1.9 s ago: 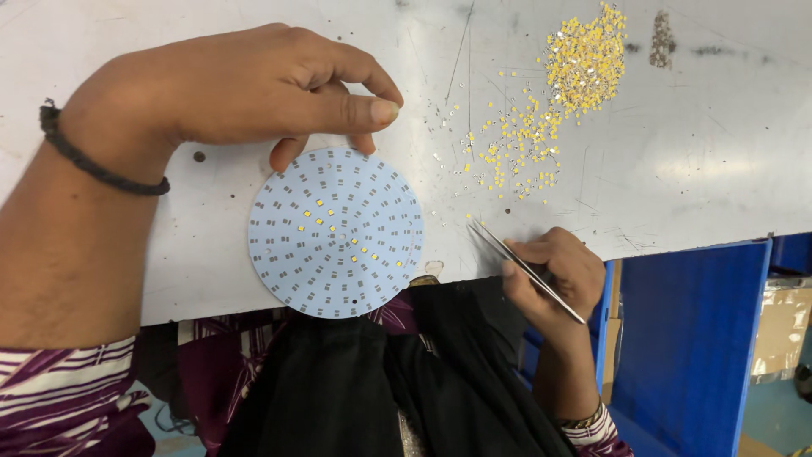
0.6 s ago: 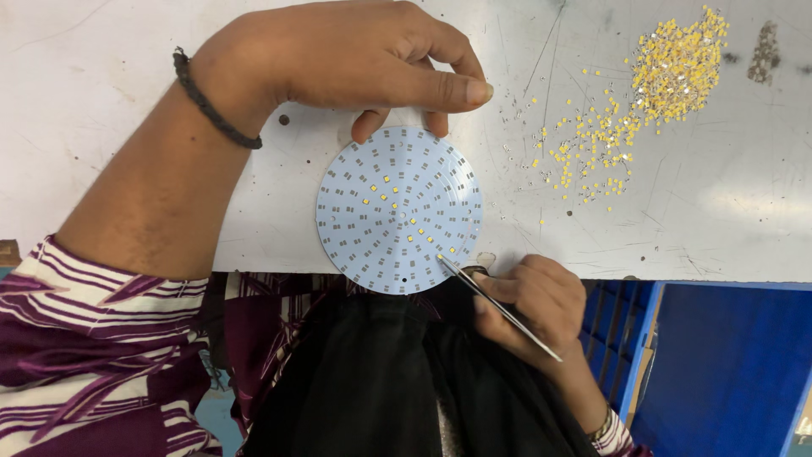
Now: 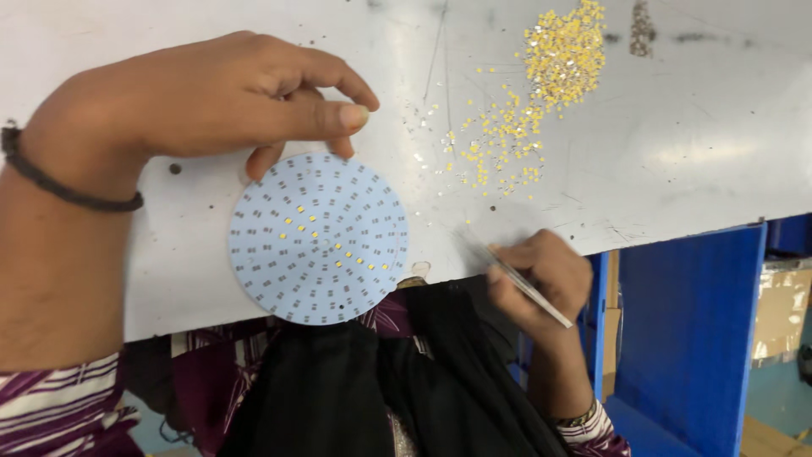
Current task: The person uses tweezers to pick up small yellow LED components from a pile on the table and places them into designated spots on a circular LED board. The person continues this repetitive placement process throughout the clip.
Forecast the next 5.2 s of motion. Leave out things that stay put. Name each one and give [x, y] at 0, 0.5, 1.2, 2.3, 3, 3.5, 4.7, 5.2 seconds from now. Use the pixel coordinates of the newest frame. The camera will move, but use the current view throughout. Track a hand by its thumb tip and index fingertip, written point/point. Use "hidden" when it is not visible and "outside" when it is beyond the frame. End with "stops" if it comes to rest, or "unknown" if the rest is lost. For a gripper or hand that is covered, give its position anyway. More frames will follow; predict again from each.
metal tweezers: [523, 284] [518, 271] [455, 322] [528, 248] [500, 274] [422, 323] [565, 212] [528, 264]
tiny yellow LED chip: [468, 221] [464, 225] [391, 279] hidden hidden hidden hidden hidden
tiny yellow LED chip: hidden hidden hidden [479, 195] [445, 220] [365, 269] hidden hidden
left hand: [354, 122]/[365, 106] [346, 128]/[355, 102] [356, 119]/[348, 97] [355, 129]/[352, 105] [352, 118]/[356, 103] [369, 116]/[351, 99] [175, 125]/[180, 80] [313, 56]/[323, 50]
right hand: [486, 258]/[499, 254] [492, 258]/[507, 248] [427, 303]/[442, 298] [503, 230]/[518, 232] [476, 253]/[490, 255] [396, 300]/[411, 300] [557, 201]/[545, 195] [510, 243]/[522, 242]

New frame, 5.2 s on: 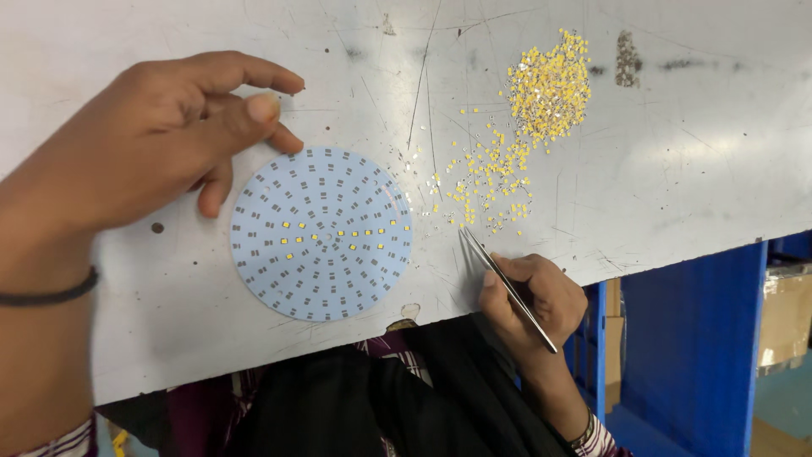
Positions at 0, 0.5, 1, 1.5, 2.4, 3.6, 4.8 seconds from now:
metal tweezers: [510, 289] [431, 323] [452, 290] [512, 278] [502, 275] [421, 329] [521, 273]
tiny yellow LED chip: [462, 228] [367, 264] stops
tiny yellow LED chip: hidden hidden hidden hidden [440, 225] [361, 273] [361, 271]
left hand: [272, 106]/[290, 91] [280, 145]/[294, 113] [290, 146]/[310, 118] [283, 148]/[302, 118] [282, 153]/[300, 119] [289, 150]/[305, 125] [293, 148]/[307, 116]
right hand: [491, 269]/[503, 267] [406, 307]/[427, 302] [421, 289]/[429, 271] [488, 260]/[493, 255] [478, 263]/[487, 254] [394, 307]/[411, 302] [500, 255]/[506, 248]

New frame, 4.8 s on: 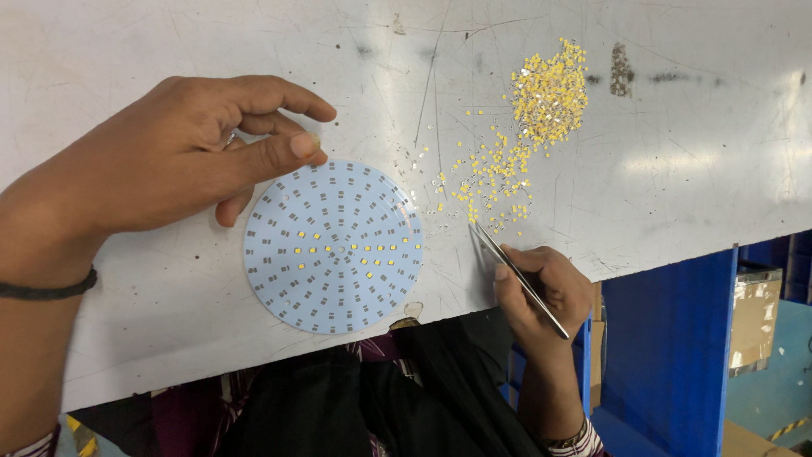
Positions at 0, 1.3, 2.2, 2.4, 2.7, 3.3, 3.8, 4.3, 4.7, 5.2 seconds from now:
metal tweezers: [521, 281] [529, 271] [499, 292] [493, 287] [489, 285] [535, 262] [534, 263] [489, 282] [478, 277] [528, 264]
tiny yellow LED chip: hidden [471, 221] [424, 260] [415, 261] [412, 264] hidden hidden hidden hidden hidden
tiny yellow LED chip: hidden hidden hidden hidden hidden hidden [468, 223] [409, 265] [400, 262] hidden
right hand: [502, 262]/[507, 255] [507, 257]/[510, 251] [470, 288]/[478, 276] [465, 286]/[467, 271] [461, 286]/[463, 270] [509, 248]/[515, 239] [506, 251]/[514, 245] [464, 288]/[461, 270] [454, 285]/[451, 267] [506, 251]/[509, 242]

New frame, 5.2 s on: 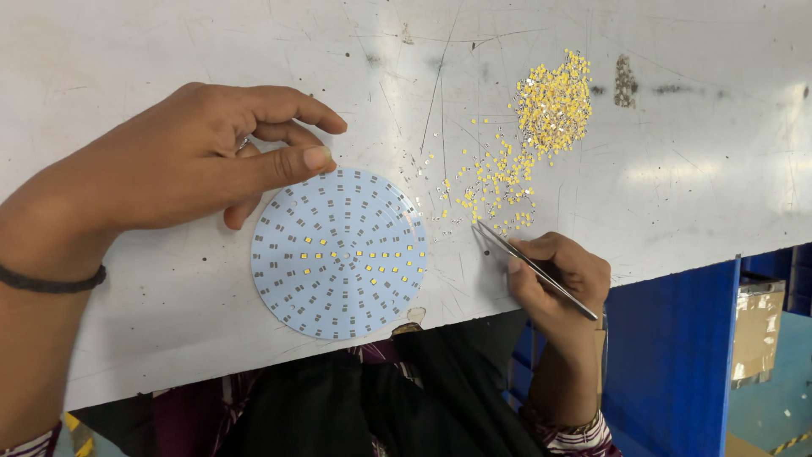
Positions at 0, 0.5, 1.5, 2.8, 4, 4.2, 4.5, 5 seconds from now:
metal tweezers: [537, 270] [534, 273] [535, 270] [461, 331] [523, 268] [524, 272] [519, 272] [432, 350]
tiny yellow LED chip: hidden hidden hidden hidden hidden hidden [468, 215] [380, 289]
right hand: [515, 257]/[518, 249] [510, 257]/[518, 254] [516, 252]/[517, 246] [438, 317]/[449, 307] [504, 252]/[508, 245] [504, 254]/[507, 248] [499, 254]/[504, 246] [409, 330]/[428, 326]

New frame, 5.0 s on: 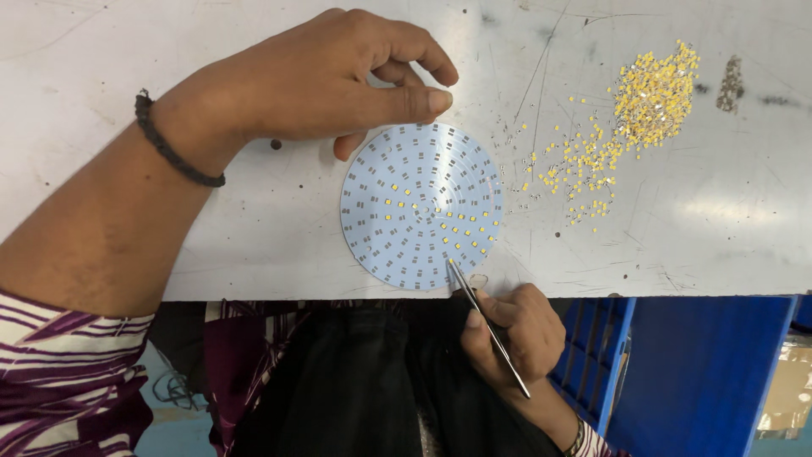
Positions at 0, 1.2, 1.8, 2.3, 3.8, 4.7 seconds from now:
metal tweezers: [490, 329] [555, 253] [527, 313] [492, 328] [555, 272] [662, 238]
right hand: [469, 304]/[488, 305] [537, 232]/[549, 224] [505, 287]/[519, 283] [473, 304]/[491, 311] [535, 250]/[544, 242] [655, 214]/[660, 217]

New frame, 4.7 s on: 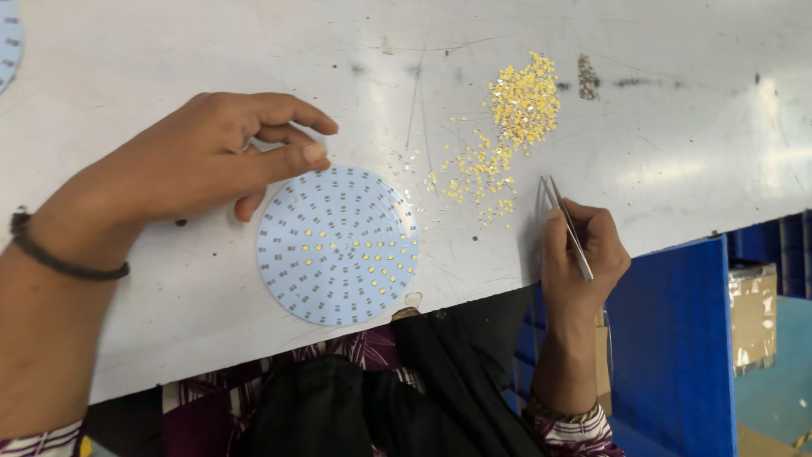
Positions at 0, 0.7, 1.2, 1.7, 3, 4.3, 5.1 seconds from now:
metal tweezers: [568, 228] [530, 268] [528, 270] [526, 269] [493, 311] [540, 287] [443, 348]
tiny yellow LED chip: hidden hidden hidden [479, 219] [428, 272] hidden hidden
tiny yellow LED chip: hidden hidden hidden hidden hidden [487, 247] [389, 300]
left hand: [323, 158]/[328, 134] [317, 163]/[326, 138] [315, 164]/[324, 139] [318, 166]/[324, 141] [315, 163]/[323, 140] [300, 162]/[310, 135] [306, 157]/[314, 132]
right hand: [556, 209]/[562, 210] [514, 254]/[520, 248] [510, 254]/[516, 248] [506, 254]/[514, 247] [466, 293]/[478, 290] [517, 275]/[531, 268] [422, 332]/[436, 325]

